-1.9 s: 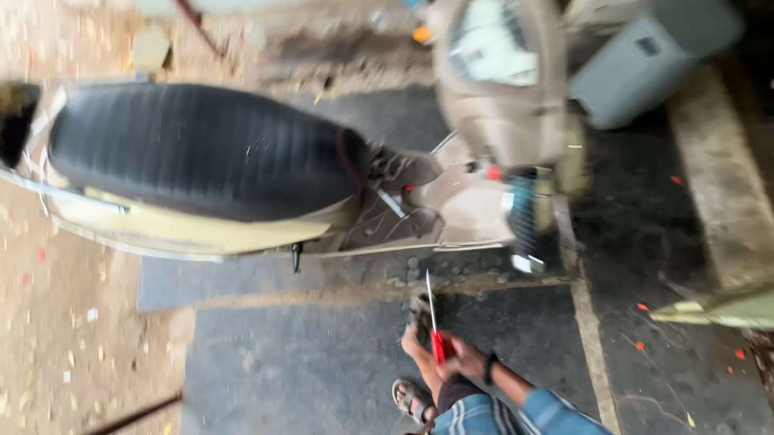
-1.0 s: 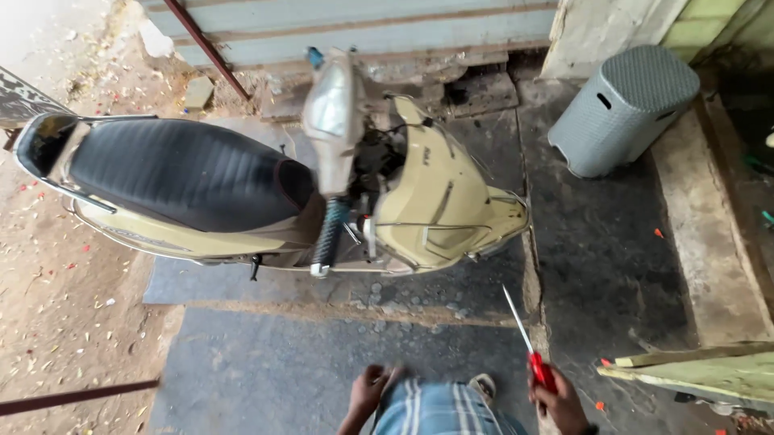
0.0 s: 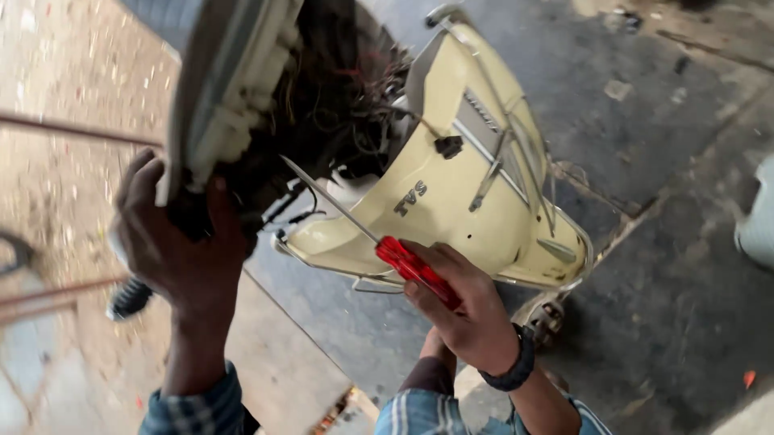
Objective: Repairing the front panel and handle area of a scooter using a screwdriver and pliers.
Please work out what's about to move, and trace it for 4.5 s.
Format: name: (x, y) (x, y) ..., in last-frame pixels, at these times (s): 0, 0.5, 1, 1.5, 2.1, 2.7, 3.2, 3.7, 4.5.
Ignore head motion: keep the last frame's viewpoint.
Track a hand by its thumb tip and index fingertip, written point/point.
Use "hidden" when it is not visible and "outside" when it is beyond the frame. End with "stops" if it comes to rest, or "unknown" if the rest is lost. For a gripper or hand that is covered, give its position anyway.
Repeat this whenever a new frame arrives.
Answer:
red-handled screwdriver: (382, 245) (346, 226) (329, 219) (331, 217) (331, 204) (328, 217) (330, 196) (345, 179) (345, 197)
scooter handlebar with beige speedometer cover: (236, 73) (236, 73) (236, 73) (236, 73) (239, 67) (236, 71) (223, 77) (244, 103) (230, 119)
left hand: (230, 186)/(169, 161) (299, 197)/(194, 245) (288, 194)/(194, 234) (295, 198)/(197, 236) (167, 171)/(173, 156) (185, 166)/(183, 142) (197, 213)/(174, 149) (199, 209)/(174, 145) (193, 226)/(167, 141)
right hand: (407, 288)/(405, 244) (378, 252)/(369, 215) (358, 250)/(352, 212) (359, 245)/(347, 208) (367, 210)/(360, 224) (346, 240)/(344, 211) (372, 199)/(360, 209) (393, 219)/(381, 167) (385, 221)/(391, 197)

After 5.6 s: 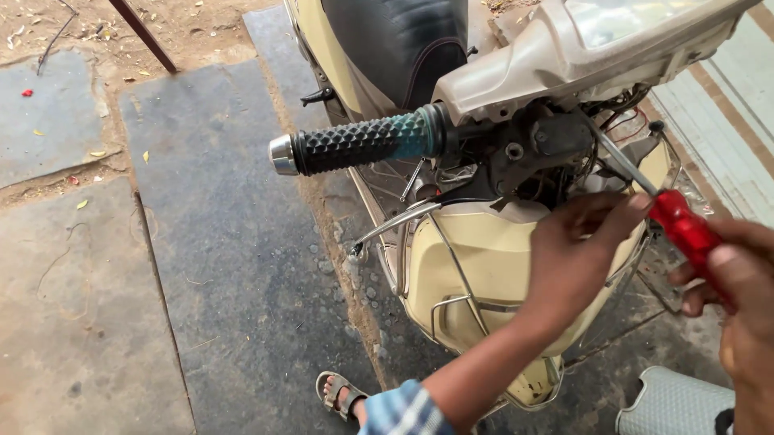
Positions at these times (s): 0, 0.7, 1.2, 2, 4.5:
red-handled screwdriver: (660, 202) (638, 207) (641, 211) (621, 222) (273, 319)
left hand: (645, 211)/(630, 207) (626, 163)/(642, 167) (612, 166)/(621, 169) (596, 177)/(609, 171) (279, 309)/(274, 308)
right hand: (710, 267)/(718, 250) (664, 266)/(677, 243) (659, 269)/(675, 261) (749, 185)/(686, 161) (521, 134)/(518, 124)

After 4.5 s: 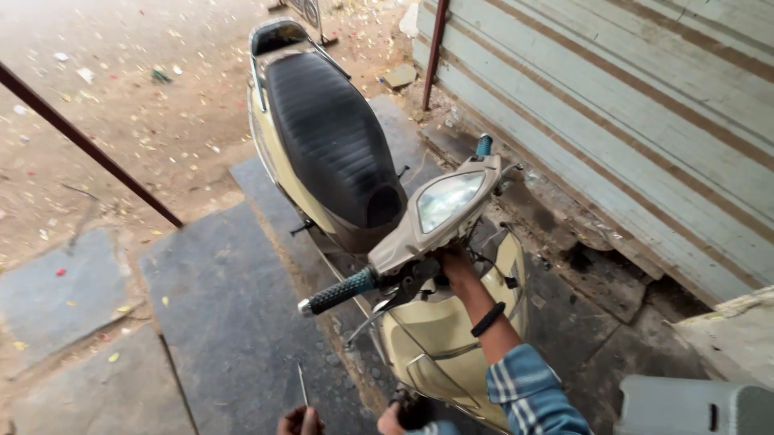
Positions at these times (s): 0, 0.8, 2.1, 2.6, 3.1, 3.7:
red-handled screwdriver: (307, 408) (300, 310) (275, 294) (276, 298) (268, 311) (272, 322)
left hand: (310, 400)/(306, 400) (302, 307)/(299, 306) (276, 286)/(277, 287) (277, 289)/(277, 289) (268, 296)/(268, 296) (270, 300)/(271, 300)
right hand: (433, 252)/(430, 246) (435, 261)/(434, 250) (445, 273)/(444, 262) (444, 267)/(442, 259) (448, 266)/(443, 260) (452, 261)/(446, 253)

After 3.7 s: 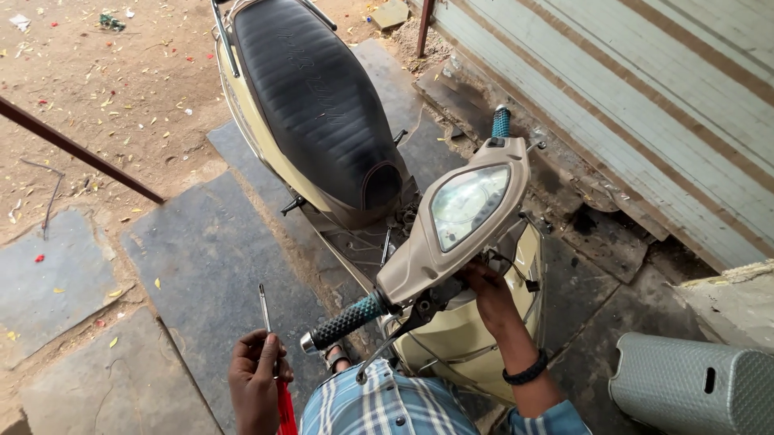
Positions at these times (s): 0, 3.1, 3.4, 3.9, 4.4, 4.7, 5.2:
red-handled screwdriver: (275, 362) (192, 351) (255, 432) outside (501, 377) (471, 368) (524, 351)
left hand: (270, 338)/(271, 335) (208, 349)/(208, 354) (263, 407)/(263, 406) (398, 321)/(381, 272) (404, 304)/(387, 260) (404, 305)/(390, 261) (410, 314)/(386, 267)
right hand: (469, 270)/(460, 258) (234, 344)/(241, 345) outside/(262, 422) outside (540, 415)/(586, 400) (502, 368)/(562, 348) (560, 326)/(591, 326)

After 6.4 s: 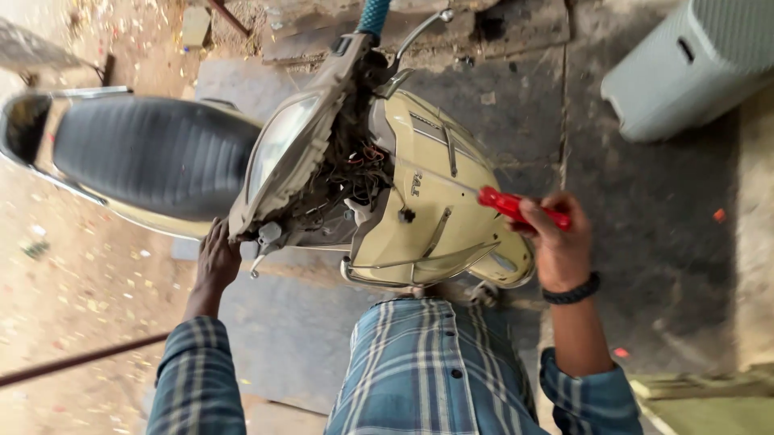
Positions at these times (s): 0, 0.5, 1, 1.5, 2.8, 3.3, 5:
red-handled screwdriver: (484, 196) (440, 166) (430, 163) (396, 155) (401, 159) (388, 158) (381, 157)
left hand: (236, 235)/(229, 215) (205, 149)/(202, 133) (342, 63)/(328, 39) (354, 63)/(348, 40) (353, 60)/(348, 43) (332, 62)/(335, 63) (360, 136)/(368, 134)
right hand: (529, 205)/(544, 204) (464, 187)/(476, 189) (444, 190)/(458, 190) (405, 184)/(423, 183) (411, 184)/(424, 186) (406, 165)/(393, 175) (393, 190)/(401, 157)

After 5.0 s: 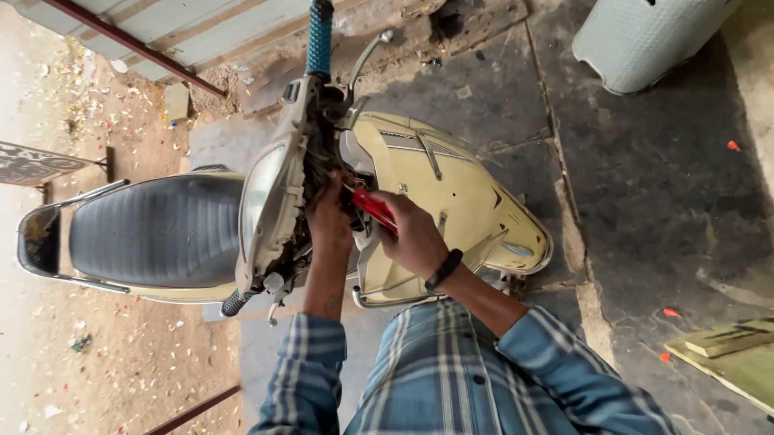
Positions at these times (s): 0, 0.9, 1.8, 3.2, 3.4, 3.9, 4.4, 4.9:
red-handled screwdriver: (358, 195) (356, 196) (367, 196) (376, 192) (380, 186) (379, 191) stops
left hand: (334, 179)/(342, 175) (319, 175)/(331, 164) (333, 168)/(344, 166) (318, 157)/(323, 149) stops
right hand: (376, 225)/(375, 191) (382, 228)/(370, 196) (386, 224)/(384, 193) (389, 216)/(398, 193) (408, 202)/(407, 185) (388, 217)/(397, 186) (369, 232)/(378, 203) (380, 225)/(385, 199)

